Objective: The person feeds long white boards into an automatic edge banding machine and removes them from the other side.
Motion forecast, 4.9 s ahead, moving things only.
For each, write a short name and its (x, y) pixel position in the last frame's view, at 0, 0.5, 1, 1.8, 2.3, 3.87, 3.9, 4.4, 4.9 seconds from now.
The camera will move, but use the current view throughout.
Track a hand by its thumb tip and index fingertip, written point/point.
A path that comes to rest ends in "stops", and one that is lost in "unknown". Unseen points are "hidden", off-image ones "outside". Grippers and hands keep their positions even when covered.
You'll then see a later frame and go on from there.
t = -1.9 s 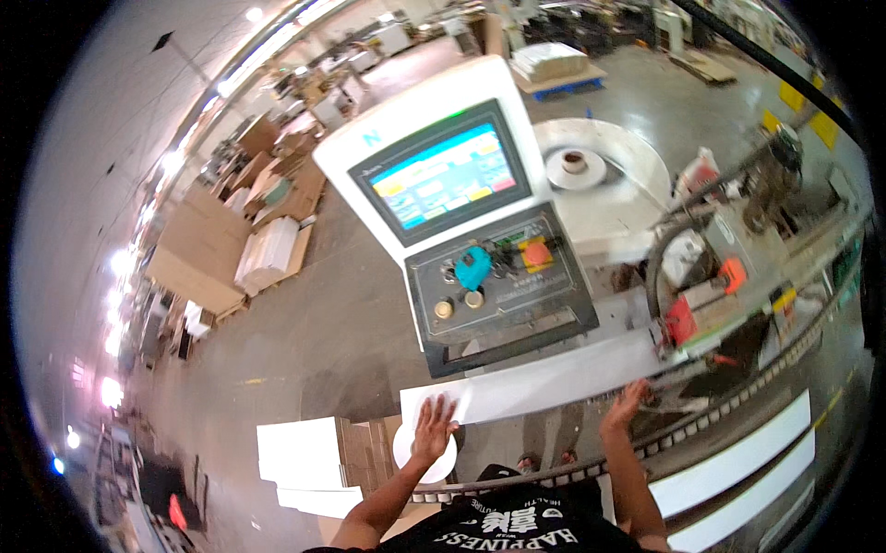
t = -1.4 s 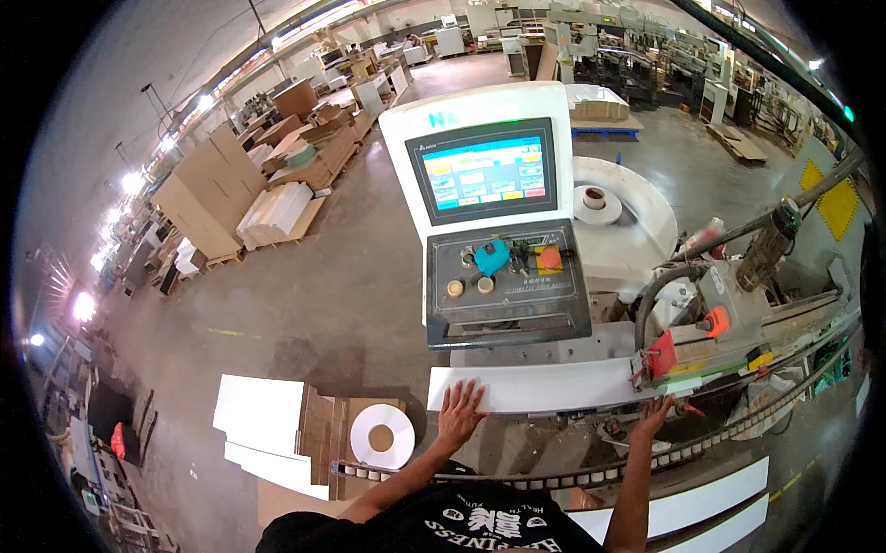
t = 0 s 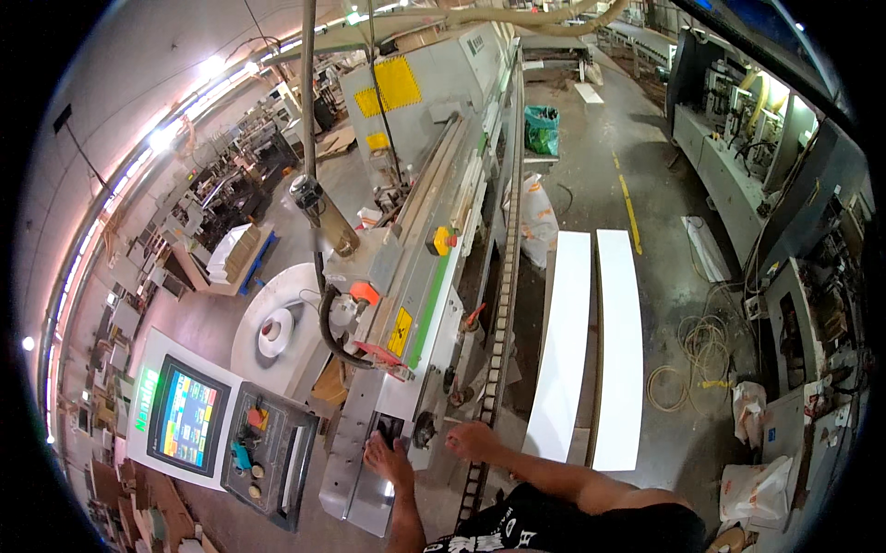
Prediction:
long white board: (565, 346) (565, 346) (565, 346) (570, 352) (505, 401) (398, 492) (397, 489) (380, 477) (373, 470)
left hand: (399, 441)/(376, 434) (388, 476)/(361, 475) (390, 478)/(366, 476) (407, 484)/(389, 479) (425, 480)/(445, 469) outside outside outside outside/(357, 551)
right hand: (448, 445)/(453, 441) (486, 419)/(491, 409) (555, 435)/(591, 418) (564, 428)/(568, 425) (484, 472)/(476, 475) (426, 427)/(445, 429) (426, 426)/(447, 427) (409, 424)/(431, 414) (419, 420)/(430, 412)

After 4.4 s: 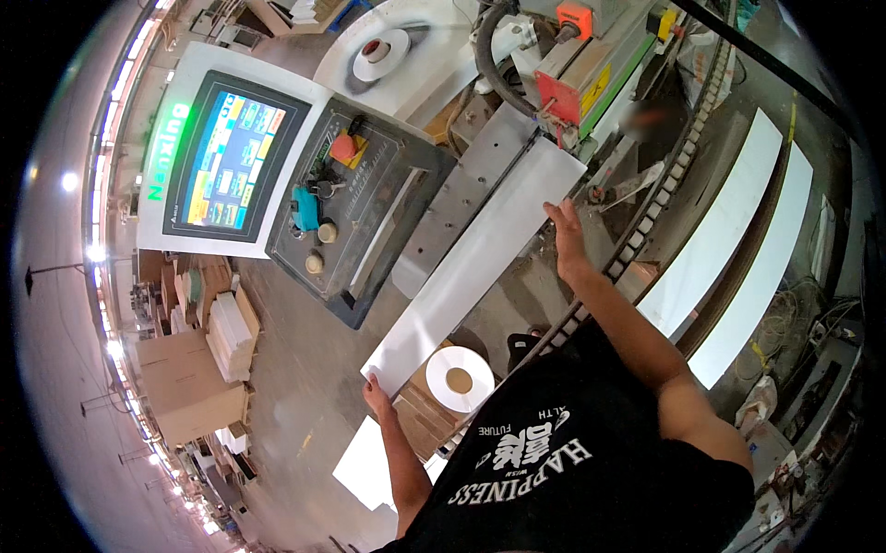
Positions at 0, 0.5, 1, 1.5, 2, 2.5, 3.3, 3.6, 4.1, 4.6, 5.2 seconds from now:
long white board: (479, 257) (479, 247) (463, 276) (473, 261) (486, 243) (512, 205) (546, 166) hidden hidden hidden hidden
left hand: (370, 373)/(376, 377) (436, 357)/(407, 338) (444, 349)/(416, 331) (471, 317)/(437, 298) (507, 270)/(472, 249) (511, 266)/(495, 244) (519, 229)/(507, 206) (494, 248)/(480, 232) (486, 244)/(487, 241) (490, 253)/(494, 248) (486, 256)/(486, 252)
right hand: (548, 205)/(567, 201) (564, 205)/(569, 198) (600, 206)/(583, 193) (617, 153)/(604, 148) (614, 119)/(615, 109) (591, 223)/(594, 211) (596, 214)/(599, 210) (596, 221)/(602, 219) (617, 232)/(618, 225) (699, 314)/(713, 321) (672, 310)/(681, 311)

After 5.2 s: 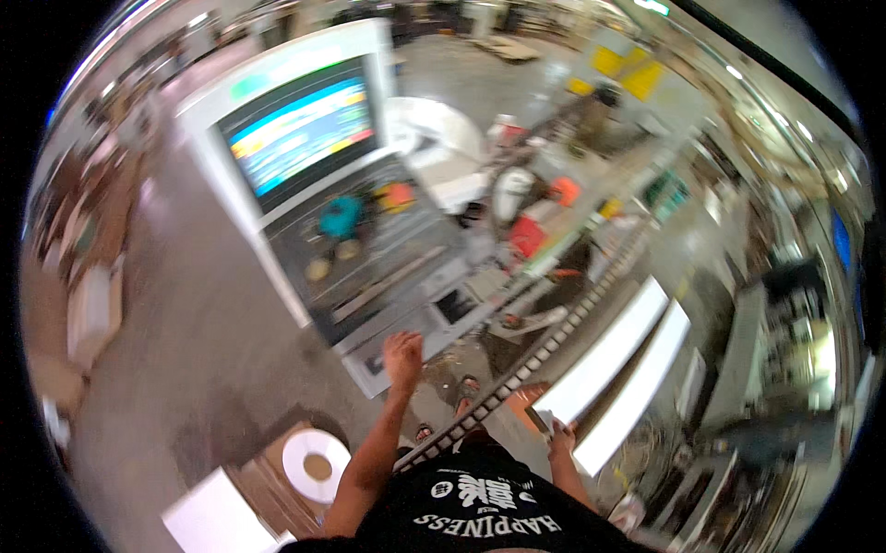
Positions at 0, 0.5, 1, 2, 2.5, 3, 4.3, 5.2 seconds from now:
long white board: (609, 353) (620, 363) (619, 369) (532, 374) (438, 375) (390, 359) (396, 349) (426, 327)
left hand: (420, 340)/(419, 337) (425, 337)/(421, 336) (456, 370)/(455, 371) (371, 368)/(364, 351) (268, 410)/(265, 403) (249, 423)/(251, 418) (310, 436)/(297, 409) (381, 396)/(367, 367)
right hand: (554, 421)/(560, 424) (554, 427)/(556, 430) (542, 424)/(533, 423) (575, 359)/(552, 352) (449, 373)/(436, 380) (402, 355)/(401, 362) (470, 343)/(460, 338) (534, 292)/(521, 293)

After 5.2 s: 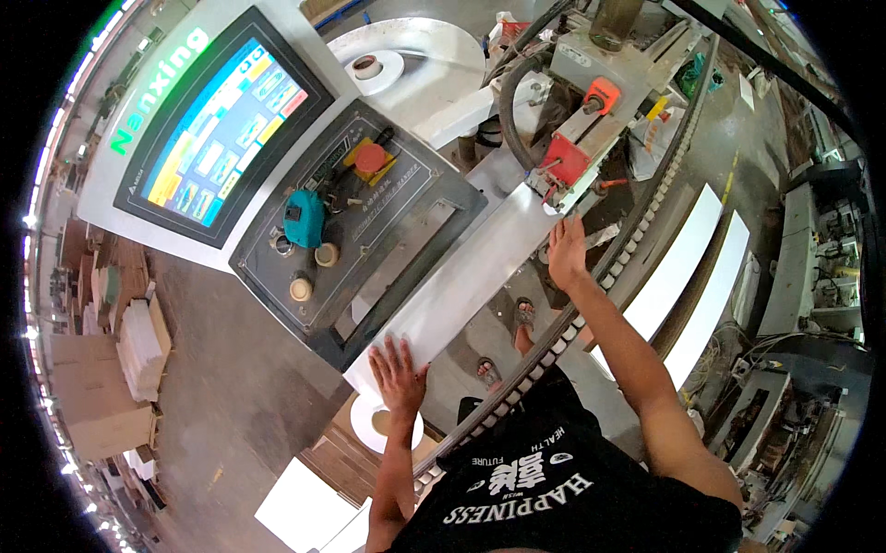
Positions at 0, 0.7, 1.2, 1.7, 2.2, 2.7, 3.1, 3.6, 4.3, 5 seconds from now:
long white board: (457, 288) (482, 259) (512, 230) (529, 208) hidden hidden hidden hidden hidden hidden
long white board: (669, 276) (669, 276) (669, 276) (669, 276) (669, 276) (667, 279) (670, 279) (633, 278) (573, 319) (443, 340)
left hand: (425, 366)/(403, 340) (459, 329)/(451, 297) (511, 278)/(502, 245) (524, 258)/(504, 225) (456, 336)/(435, 307) (458, 332)/(439, 304) (472, 330)/(454, 301) (479, 338)/(470, 323) (440, 342)/(449, 350) (305, 417)/(315, 417)
right hand: (578, 218)/(563, 217) (548, 298)/(557, 288) (551, 299)/(560, 294) (550, 291)/(557, 287) (614, 337)/(644, 339) (605, 351)/(615, 355) (618, 365)/(621, 363) (587, 353)/(577, 351) (631, 309)/(602, 306) (454, 362)/(441, 374)

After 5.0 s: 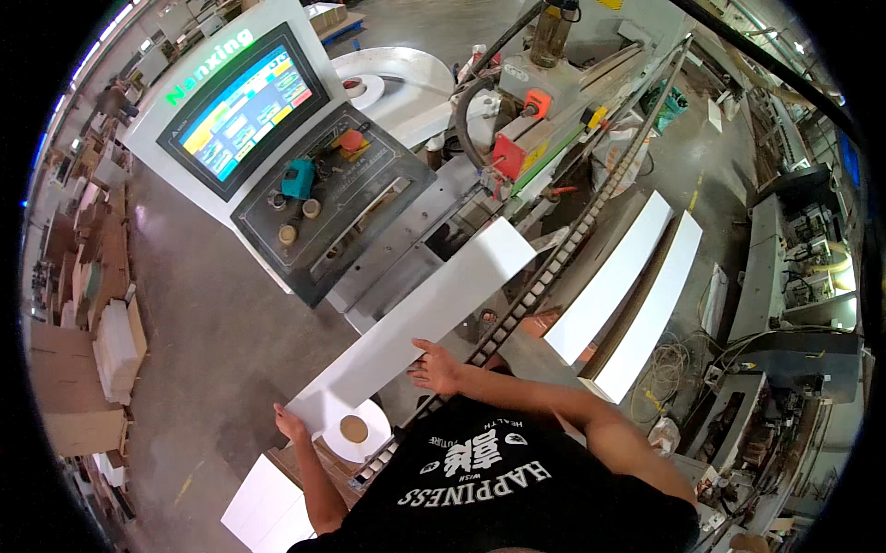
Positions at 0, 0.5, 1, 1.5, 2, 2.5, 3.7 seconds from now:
long white board: (413, 322) (387, 311) (387, 310) (406, 287) (426, 267) (443, 253) (483, 215)
left hand: (279, 395)/(289, 399) (266, 393)/(280, 402) (346, 382)/(322, 359) (369, 363)/(350, 342) (410, 324)/(390, 301) (436, 304)/(421, 278) (476, 251)/(465, 228)
right hand: (420, 336)/(409, 354) (468, 256)/(479, 261) (478, 256)/(480, 260) (486, 254)/(484, 258) (525, 210)/(522, 215) (515, 243)/(522, 235) (499, 285)/(507, 284)

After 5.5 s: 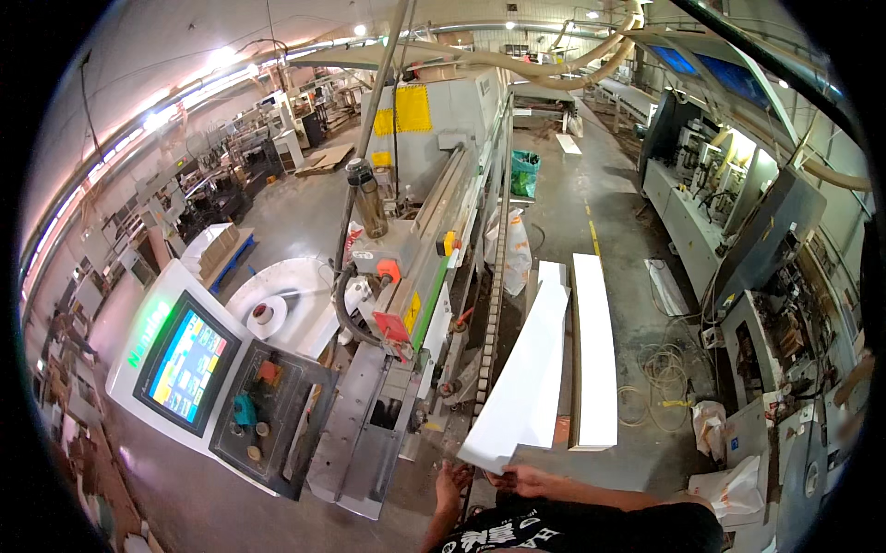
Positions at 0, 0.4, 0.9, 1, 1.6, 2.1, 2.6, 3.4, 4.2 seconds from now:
long white board: (526, 376) (499, 412) (445, 465) (429, 475) (367, 487) (360, 483) (366, 469) (379, 444) (390, 405)
left hand: (444, 461)/(456, 459) (396, 485)/(409, 477) (354, 551)/(363, 552) outside outside outside (378, 532)/(359, 513) (398, 457)/(378, 444) (398, 459)/(382, 444)
right hand: (503, 466)/(495, 472) (520, 409)/(504, 420) (475, 444)/(463, 456) (454, 467)/(446, 479) (391, 483)/(397, 489) (403, 421)/(412, 416) (411, 421)/(416, 420) (426, 354)/(433, 354) (447, 434)/(453, 429)

